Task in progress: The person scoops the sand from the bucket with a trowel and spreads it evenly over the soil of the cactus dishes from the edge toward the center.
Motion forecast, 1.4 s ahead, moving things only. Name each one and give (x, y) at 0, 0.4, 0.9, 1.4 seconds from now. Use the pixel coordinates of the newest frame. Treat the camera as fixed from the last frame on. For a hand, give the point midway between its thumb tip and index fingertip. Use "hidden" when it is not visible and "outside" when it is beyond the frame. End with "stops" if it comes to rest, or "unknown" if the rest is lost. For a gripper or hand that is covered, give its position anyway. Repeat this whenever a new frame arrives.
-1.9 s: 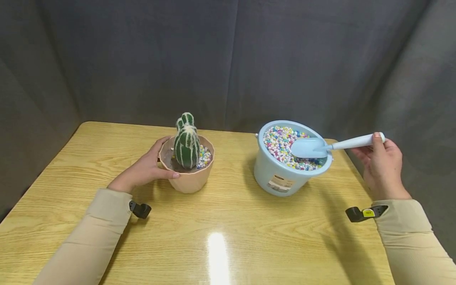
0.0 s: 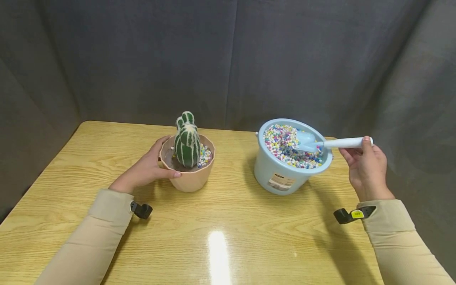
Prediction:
light blue trowel: (321, 143) (318, 142) (307, 138) (292, 134)
right hand: (355, 137) (351, 135) (341, 130) (330, 125)

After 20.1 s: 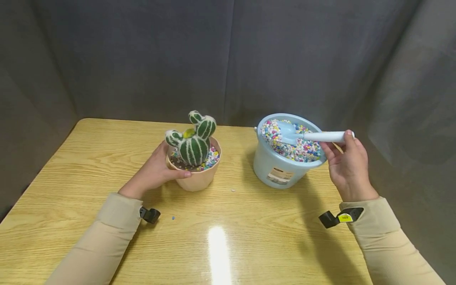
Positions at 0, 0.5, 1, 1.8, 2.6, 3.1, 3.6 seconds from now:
light blue trowel: (301, 136) (282, 136) (264, 139) (251, 144) (250, 146) stops
right hand: (339, 131) (319, 128) (298, 126) (287, 128) (286, 131) stops

